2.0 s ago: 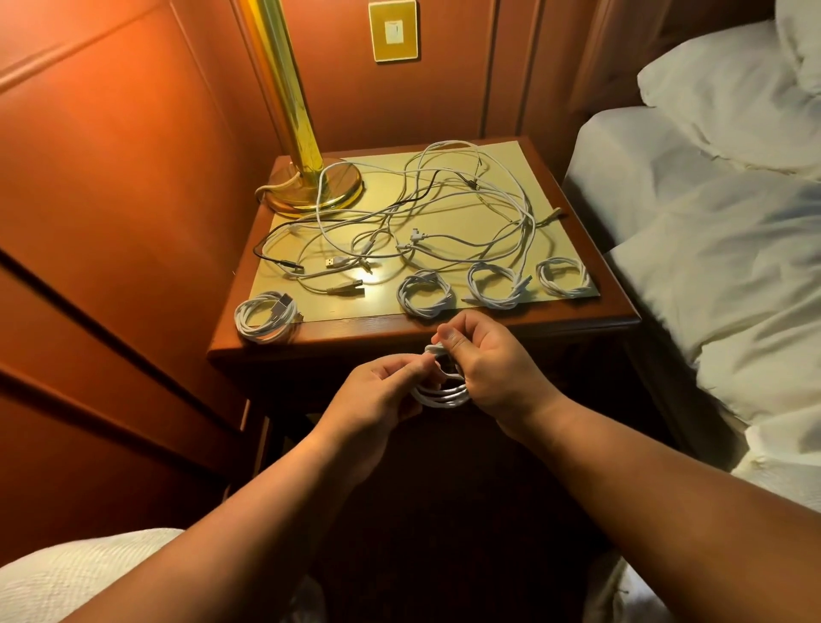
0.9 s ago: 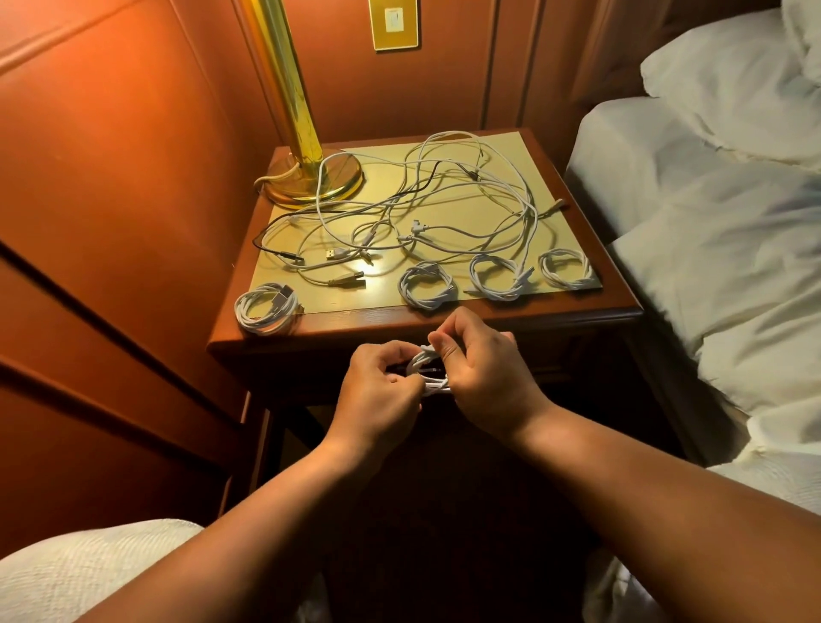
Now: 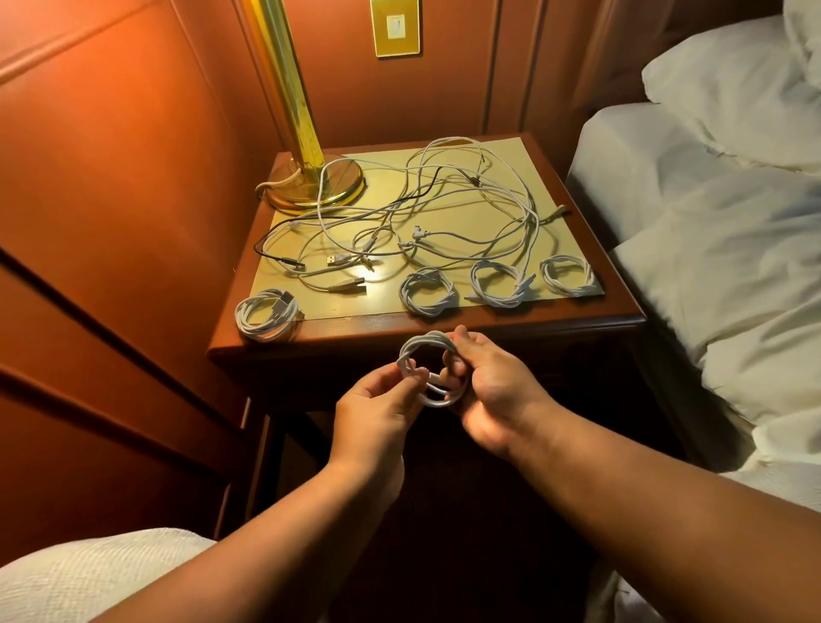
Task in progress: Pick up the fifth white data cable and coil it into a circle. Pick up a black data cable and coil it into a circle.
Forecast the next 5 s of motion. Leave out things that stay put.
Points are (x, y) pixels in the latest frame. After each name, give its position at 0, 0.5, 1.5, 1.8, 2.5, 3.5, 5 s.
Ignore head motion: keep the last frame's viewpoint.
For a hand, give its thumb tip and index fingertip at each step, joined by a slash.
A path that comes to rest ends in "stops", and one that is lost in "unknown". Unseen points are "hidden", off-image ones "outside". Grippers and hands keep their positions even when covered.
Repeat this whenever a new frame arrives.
coiled white data cable: (431, 369) (427, 358) (428, 358) (422, 364) (389, 353) (359, 299) (366, 293)
off-white USB cable: (349, 283) (349, 283) (349, 283) (349, 283) (349, 283) hidden (375, 139)
tangle of white and black cables: (418, 209) (418, 209) (418, 209) (418, 209) (418, 209) (418, 209) (393, 215)
left hand: (428, 374)/(426, 363) (414, 357)/(419, 333) (420, 366)/(414, 313) (410, 368)/(415, 324) (379, 345)/(372, 315) (314, 276)/(320, 276) (363, 197)/(358, 190)
right hand: (455, 330)/(442, 341) (450, 323)/(441, 338) (436, 340)/(439, 340) (432, 348)/(429, 343) (414, 341)/(414, 350) (369, 270)/(385, 283) (414, 131)/(388, 119)

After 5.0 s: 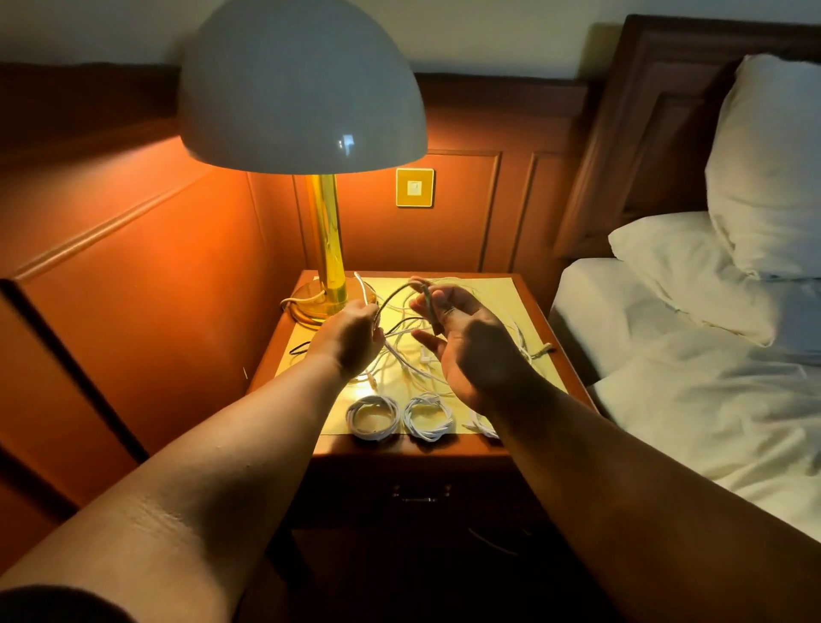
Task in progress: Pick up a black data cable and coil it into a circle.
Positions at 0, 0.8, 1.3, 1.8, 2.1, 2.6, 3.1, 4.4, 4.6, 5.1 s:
off-white USB cable: (398, 290) (409, 357) (415, 341) (425, 343) (414, 366) (421, 306) (443, 296) (418, 349) (424, 341) (532, 282)
tangle of white and black cables: (400, 337) (407, 330) (407, 332) (409, 335) (410, 333) (414, 341) (420, 346) (417, 339) (416, 341) (424, 350)
left hand: (381, 328)/(376, 322) (379, 341)/(373, 341) (387, 339)/(380, 338) (382, 336)/(377, 338) (393, 324)/(381, 332) (399, 323)/(387, 324) (398, 324)/(389, 325) (405, 316)/(399, 318) (402, 320)/(397, 322) (396, 314)/(393, 311)
right hand: (433, 300)/(416, 295) (425, 360)/(439, 362) (435, 354)/(439, 354) (459, 300)/(469, 315) (431, 380)/(439, 377) (447, 287)/(442, 303) (506, 205)/(504, 222) (431, 357)/(455, 345) (437, 335)/(454, 350) (498, 270)/(479, 302)

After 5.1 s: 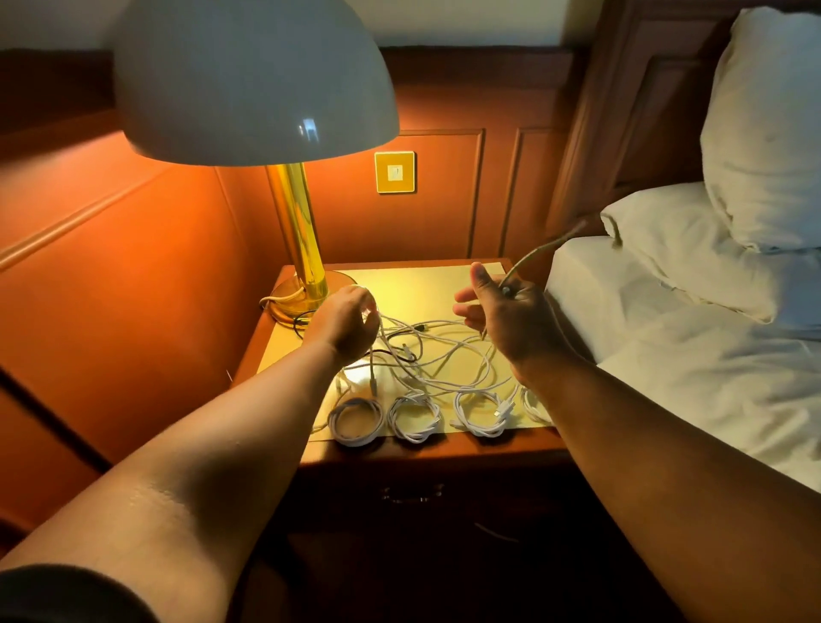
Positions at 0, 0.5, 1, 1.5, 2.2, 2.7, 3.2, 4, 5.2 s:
off-white USB cable: (513, 272) (496, 304) (498, 301) (489, 308) (369, 478) outside outside (411, 591) (413, 545)
tangle of white and black cables: (408, 347) (396, 335) (407, 318) (415, 315) (401, 348) stops
left hand: (375, 310)/(373, 308) (413, 387)/(399, 340) (424, 340)/(405, 309) (413, 315)/(401, 289) (464, 307)/(471, 371) (465, 480)/(473, 541) (444, 490)/(446, 530) (403, 577)/(397, 565) (417, 542)/(421, 507)
right hand: (476, 261)/(458, 296) (460, 311)/(464, 340) (463, 306)/(469, 335) (449, 330)/(469, 351) (458, 517)/(424, 434) (503, 490)/(510, 535) (459, 529)/outside (403, 551)/outside (404, 521)/(410, 568)

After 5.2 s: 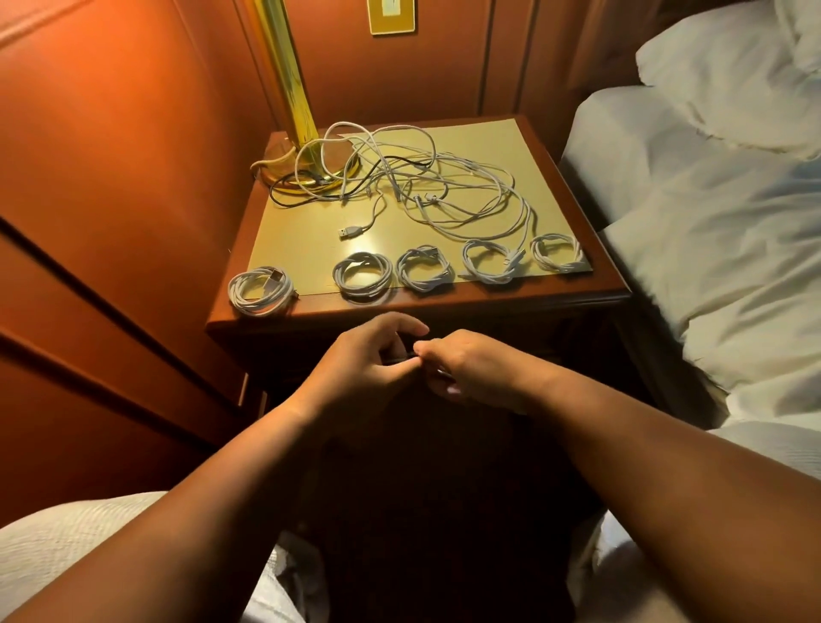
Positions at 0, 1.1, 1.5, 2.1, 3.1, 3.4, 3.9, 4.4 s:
off-white USB cable: (423, 364) (422, 363) (443, 317) (410, 364) (431, 336) (434, 336) (434, 335) (419, 337)
left hand: (427, 362)/(431, 333) (405, 304)/(420, 344) (435, 352)/(459, 363) (420, 367)/(413, 352) (424, 338)/(435, 332) (406, 333)/(425, 322) (418, 334)/(427, 325) (404, 330)/(416, 326)
right hand: (414, 345)/(421, 380) (416, 306)/(398, 349) (443, 273)/(410, 265) (398, 331)/(423, 400) (445, 282)/(446, 315) (448, 277)/(448, 318) (442, 282)/(445, 325) (428, 284)/(437, 330)

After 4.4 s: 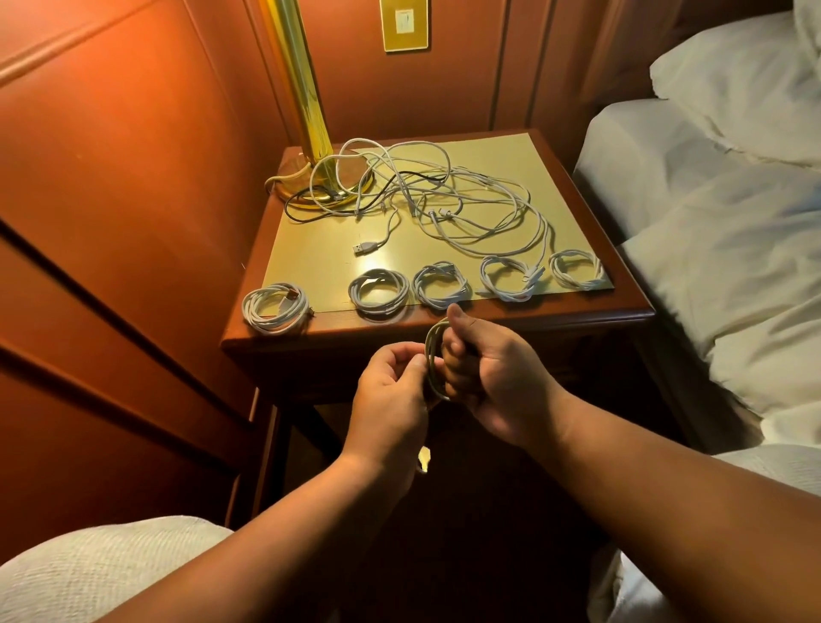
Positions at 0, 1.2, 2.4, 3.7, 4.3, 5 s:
off-white USB cable: (440, 360) (454, 352) (439, 356) (462, 333) (455, 331) (426, 328)
left hand: (425, 352)/(436, 347) (439, 363)/(449, 331) (397, 338)/(405, 315) (450, 348)/(458, 335) (453, 340)/(443, 345) (413, 317)/(434, 330)
right hand: (450, 305)/(461, 353) (456, 294)/(456, 342) (441, 316)/(444, 355) (499, 291)/(496, 323) (495, 299)/(475, 325) (433, 336)/(424, 331)

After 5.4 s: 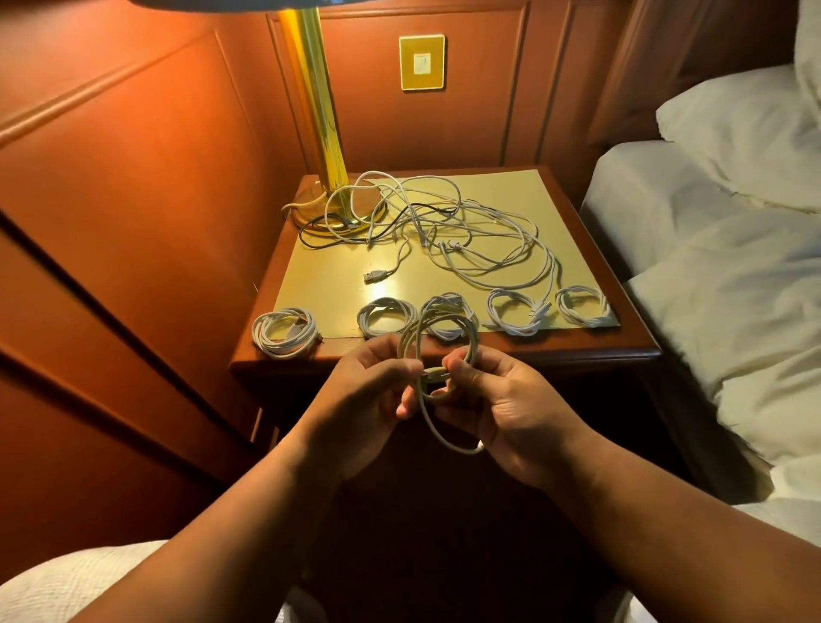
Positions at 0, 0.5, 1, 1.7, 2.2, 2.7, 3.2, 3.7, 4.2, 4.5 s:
off-white USB cable: (440, 360) (428, 379) (435, 355) (433, 365) (435, 366) (430, 382) (442, 372) (443, 361) (450, 407) (464, 372)
left hand: (429, 371)/(428, 361) (419, 365)/(413, 360) (405, 353)/(419, 359) (406, 354)/(416, 350) (384, 333)/(390, 285) (378, 327)/(401, 296) (397, 345)/(403, 347) (424, 352)/(444, 351) (440, 395)/(435, 360) (434, 379)/(444, 360)
right hand: (452, 359)/(432, 357) (424, 406)/(418, 404) (457, 364)/(446, 362) (451, 381)/(441, 386) (456, 379)/(453, 386) (445, 388)/(444, 401) (463, 359)/(460, 383) (442, 376)/(446, 363) (449, 367)/(441, 396) (483, 337)/(467, 361)

